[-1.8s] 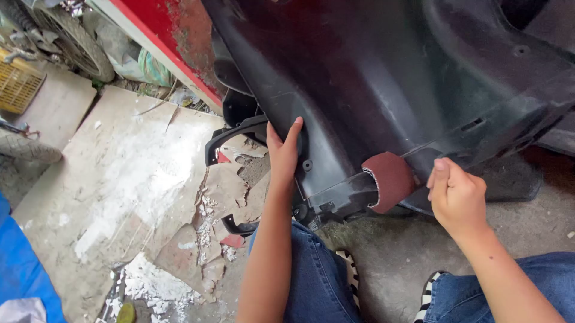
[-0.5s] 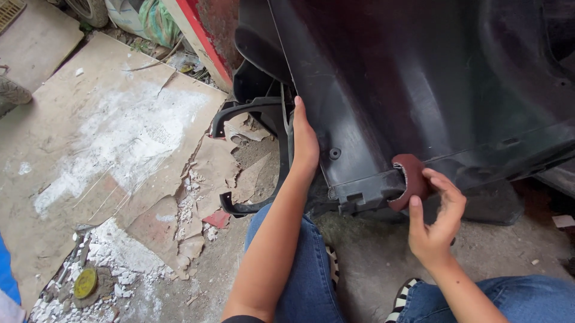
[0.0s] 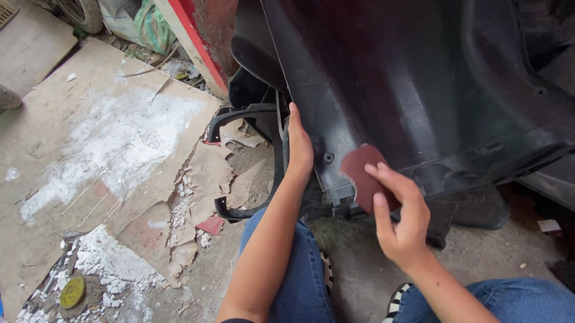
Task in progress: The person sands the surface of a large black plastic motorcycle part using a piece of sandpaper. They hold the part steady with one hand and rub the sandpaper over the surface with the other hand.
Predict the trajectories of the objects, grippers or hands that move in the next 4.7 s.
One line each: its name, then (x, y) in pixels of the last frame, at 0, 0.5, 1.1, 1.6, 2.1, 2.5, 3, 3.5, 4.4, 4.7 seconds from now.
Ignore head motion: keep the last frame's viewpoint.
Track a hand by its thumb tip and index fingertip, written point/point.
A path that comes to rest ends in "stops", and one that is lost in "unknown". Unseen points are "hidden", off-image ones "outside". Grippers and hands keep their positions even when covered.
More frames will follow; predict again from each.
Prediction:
reddish-brown sandpaper: (367, 176) (367, 176) (354, 163) (348, 172) (357, 163) (362, 153) (363, 166) (366, 149) (344, 141) (333, 121)
left hand: (291, 105)/(312, 99) (292, 105)/(315, 99) (279, 109)/(312, 97) (281, 109)/(310, 97) (286, 107)/(302, 103) (288, 105)/(313, 97) (288, 104)/(311, 100) (290, 101)/(311, 100) (290, 105)/(315, 101) (290, 106)/(315, 102)
right hand: (378, 192)/(385, 170) (382, 189)/(383, 155) (363, 167)/(360, 131) (354, 186)/(349, 156) (369, 169)/(391, 109) (372, 158)/(404, 102) (375, 175)/(410, 123) (378, 157)/(426, 111) (348, 151)/(386, 84) (335, 127)/(368, 68)

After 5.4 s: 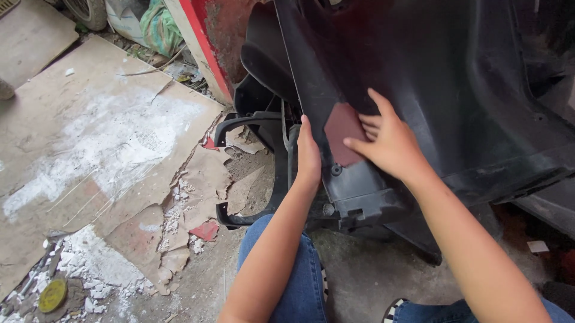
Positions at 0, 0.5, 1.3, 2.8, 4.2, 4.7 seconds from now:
reddish-brown sandpaper: (344, 134) (366, 146) (400, 172) outside outside (452, 216)
large black plastic motorcycle panel: (413, 84) (417, 87) (417, 89) (417, 102) (408, 127) (415, 132)
left hand: (303, 116)/(326, 114) (307, 119)/(315, 114) (303, 118)/(314, 114) (333, 129)/(320, 119) (303, 151)/(291, 140) (301, 143)/(296, 135)
right hand: (345, 144)/(374, 88) (350, 156)/(379, 97) (358, 169)/(383, 111) (548, 128)/(530, 134) outside/(561, 284) (378, 232)/(403, 193)

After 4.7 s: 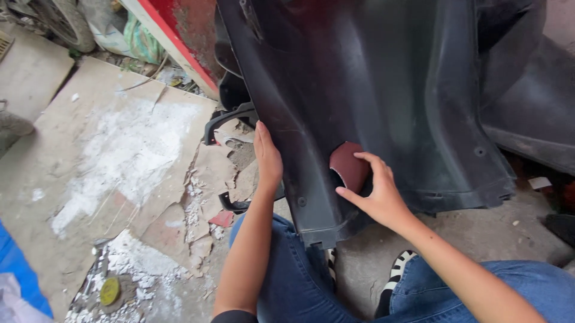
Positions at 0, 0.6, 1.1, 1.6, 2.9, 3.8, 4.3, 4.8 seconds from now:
reddish-brown sandpaper: (349, 166) (383, 145) (358, 150) (360, 151) (368, 166) (377, 184) (489, 149) (490, 172)
large black plastic motorcycle panel: (367, 92) (365, 103) (364, 101) (366, 105) (366, 108) (364, 108) (362, 118) (384, 111)
left hand: (260, 126)/(261, 118) (245, 125)/(259, 111) (244, 127)/(255, 114) (246, 129)/(257, 116) (248, 129)/(262, 118) (235, 114)/(253, 101) (226, 80)/(227, 75) (255, 88)/(253, 80)
right hand: (339, 192)/(357, 153) (362, 183)/(376, 158) (344, 187)/(354, 164) (343, 187)/(350, 160) (347, 196)/(352, 169) (357, 214)/(354, 180) (477, 138)/(473, 132) (505, 177)/(493, 179)

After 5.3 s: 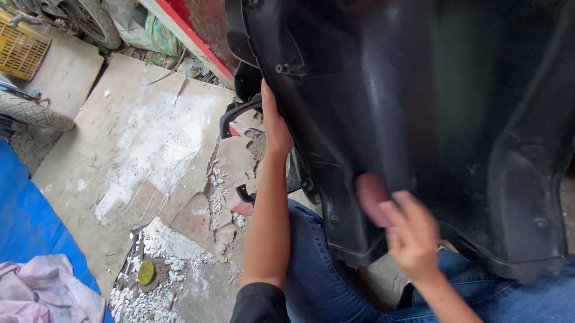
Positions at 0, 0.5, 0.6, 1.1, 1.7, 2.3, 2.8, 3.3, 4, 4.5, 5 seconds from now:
reddish-brown sandpaper: (375, 199) (345, 201) (345, 196) (359, 207) (359, 212) (358, 209) (336, 166) (314, 124) (334, 147) (330, 140) (329, 134)
large black plastic motorcycle panel: (422, 112) (415, 117) (415, 116) (422, 120) (422, 121) (420, 122) (417, 119) (418, 115) (428, 121) (429, 123) (429, 126)
left hand: (263, 89)/(272, 70) (263, 86)/(283, 76) (262, 87)/(282, 76) (265, 87)/(281, 79) (266, 90)/(291, 74) (269, 89)/(297, 75) (275, 93)/(303, 84) (274, 95)/(302, 83) (276, 98)/(303, 87) stops
right hand: (394, 226)/(388, 204) (346, 221)/(344, 211) (346, 219)/(341, 208) (363, 227)/(363, 206) (356, 225)/(379, 197) (355, 216)/(381, 192) (336, 179)/(359, 153) (314, 138)/(338, 101) (334, 163)/(359, 134) (330, 157)/(359, 125) (329, 149)/(356, 116)

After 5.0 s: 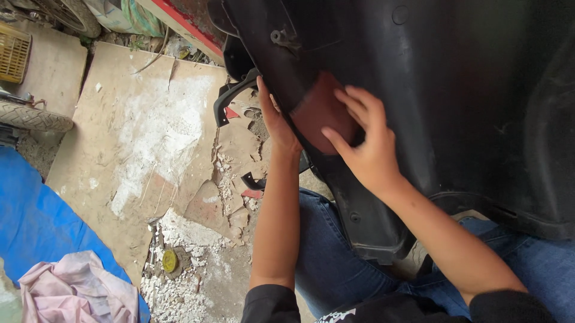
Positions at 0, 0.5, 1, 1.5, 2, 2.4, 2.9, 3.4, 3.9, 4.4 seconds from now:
reddish-brown sandpaper: (323, 115) (321, 109) (321, 106) (324, 109) (320, 98) (353, 150) (374, 185) (379, 193) (384, 199) (377, 187)
right hand: (325, 131)/(352, 89) (321, 129)/(349, 83) (321, 124)/(344, 74) (321, 127)/(343, 81) (319, 116)/(339, 69) (350, 167)/(377, 131) (367, 197)/(399, 162) (372, 207)/(404, 172) (378, 214)/(410, 179) (372, 203)/(404, 166)

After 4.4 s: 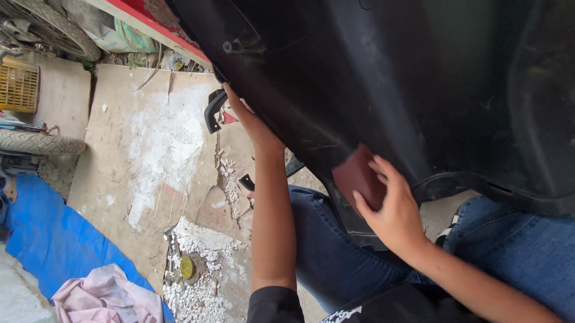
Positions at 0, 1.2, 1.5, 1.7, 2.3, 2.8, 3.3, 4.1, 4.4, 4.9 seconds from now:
reddish-brown sandpaper: (358, 179) (321, 131) (315, 125) (290, 99) (287, 99) (308, 55) (299, 46) (286, 9) (298, 60) (329, 90)
left hand: (228, 88)/(252, 62) (233, 92)/(256, 68) (234, 91)/(263, 66) (233, 92)/(254, 69) (232, 94)/(251, 69) (234, 94)/(257, 71) (235, 96)/(258, 71) (238, 98)/(258, 77) (238, 96)/(260, 77) (234, 97)/(258, 72)
right hand: (356, 195)/(381, 156) (322, 153)/(342, 106) (318, 144)/(339, 95) (295, 125)/(315, 70) (292, 122)/(312, 67) (312, 76)/(337, 18) (303, 66)/(325, 2) (290, 28)/outside (300, 78)/(330, 17) (329, 112)/(359, 58)

